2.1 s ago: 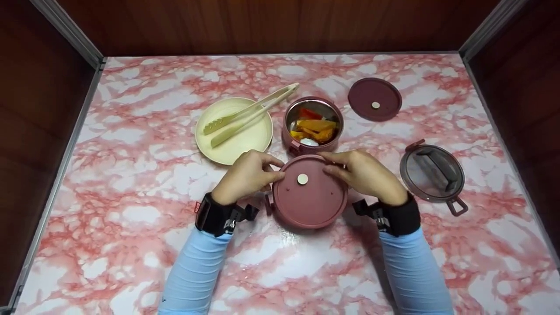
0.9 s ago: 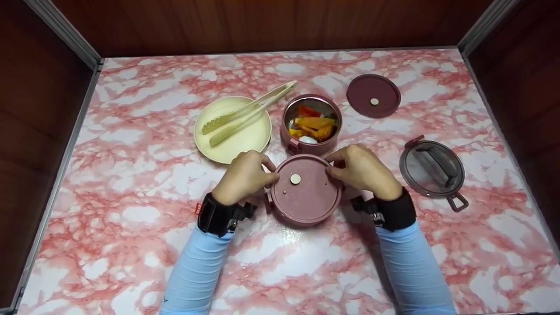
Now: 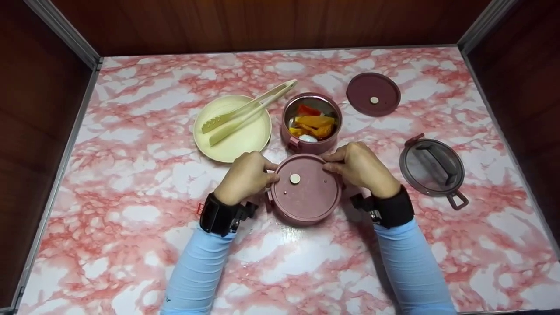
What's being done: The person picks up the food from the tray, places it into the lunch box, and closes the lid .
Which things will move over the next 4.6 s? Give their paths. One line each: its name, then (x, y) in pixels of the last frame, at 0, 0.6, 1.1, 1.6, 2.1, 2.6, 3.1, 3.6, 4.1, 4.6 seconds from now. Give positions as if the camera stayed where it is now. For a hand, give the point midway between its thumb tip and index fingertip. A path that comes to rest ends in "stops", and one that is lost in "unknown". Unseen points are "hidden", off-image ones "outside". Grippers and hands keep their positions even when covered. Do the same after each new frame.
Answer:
left hand: (285, 172) (282, 175) (294, 174) (293, 184) (293, 184) (293, 184) (291, 182) (291, 183) stops
right hand: (326, 162) (327, 162) (328, 165) (324, 180) (323, 180) (324, 181) (331, 180) stops

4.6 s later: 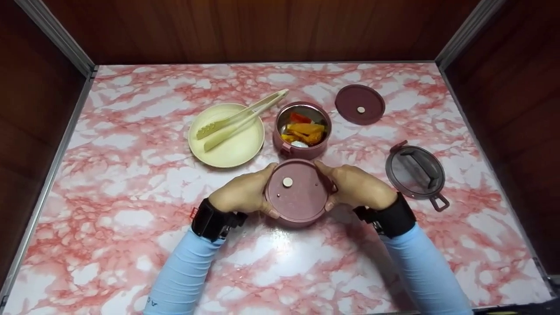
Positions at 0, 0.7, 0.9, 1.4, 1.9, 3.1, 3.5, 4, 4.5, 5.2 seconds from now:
round maroon lid with white valve: (360, 104) (360, 104) (360, 104) (360, 104) (360, 102) (351, 128) (366, 105) (314, 113) (304, 122) (303, 123)
left hand: (286, 189) (288, 190) (288, 189) (275, 142) (278, 122) (284, 127) (280, 124) (283, 118) (282, 123) (283, 124)
right hand: (323, 183) (323, 182) (328, 171) (357, 117) (353, 122) (377, 129) (392, 108) (349, 108) (334, 114) (332, 115)

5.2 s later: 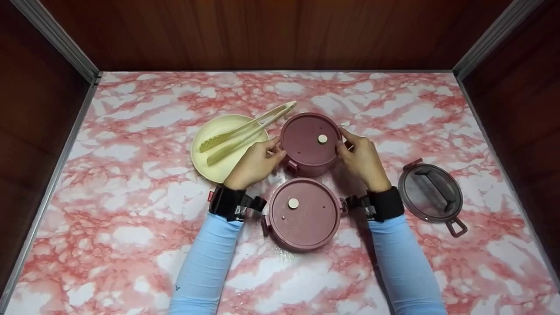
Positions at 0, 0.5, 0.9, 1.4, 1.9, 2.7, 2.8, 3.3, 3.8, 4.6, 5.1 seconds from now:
left hand: (290, 140) (294, 129) (304, 133) (302, 135) (301, 141) (312, 134) (312, 135) (311, 136) (309, 134) (300, 137) (300, 136)
right hand: (342, 131) (347, 128) (333, 136) (330, 140) (332, 137) (325, 135) (324, 135) (324, 137) (323, 134) (326, 114) (325, 114)

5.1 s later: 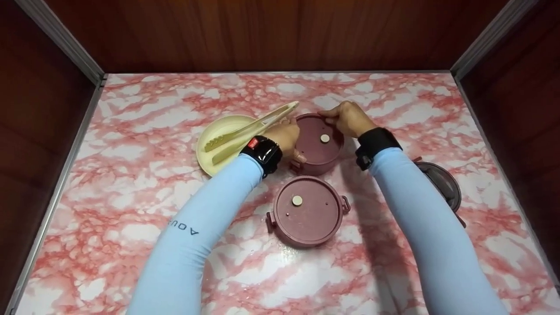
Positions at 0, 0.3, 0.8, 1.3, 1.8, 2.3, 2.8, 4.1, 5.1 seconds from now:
round maroon lid with white valve: (316, 139) (316, 139) (314, 139) (313, 139) (317, 137) (333, 126) (320, 168) (313, 200) (313, 199)
pink steel-lined lunch box tier with food: (315, 153) (315, 154) (313, 154) (313, 153) (317, 152) (332, 143) (319, 183) (313, 212) (312, 210)
left hand: (303, 135) (303, 134) (301, 135) (302, 156) (303, 141) (308, 120) (291, 159) (284, 196) unknown
right hand: (327, 114) (327, 114) (328, 113) (330, 115) (343, 119) (365, 112) (357, 149) (348, 183) (348, 181)

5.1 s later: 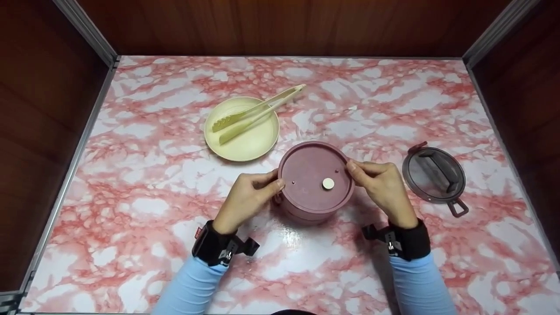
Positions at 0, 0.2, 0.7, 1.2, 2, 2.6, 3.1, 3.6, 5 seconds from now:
right hand: (351, 160) (351, 160) (345, 163) (351, 168) (356, 169) (358, 172) (354, 164) (360, 165) (362, 181)

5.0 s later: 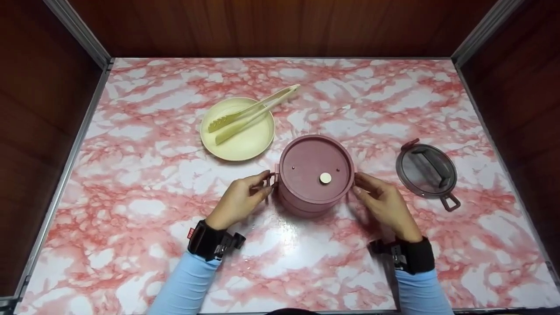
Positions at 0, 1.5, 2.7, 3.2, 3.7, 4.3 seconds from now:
left hand: (275, 177) (272, 167) (294, 172) (294, 171) (287, 160) (287, 161)
right hand: (357, 178) (356, 177) (350, 172) (350, 174) (354, 169) (355, 166)

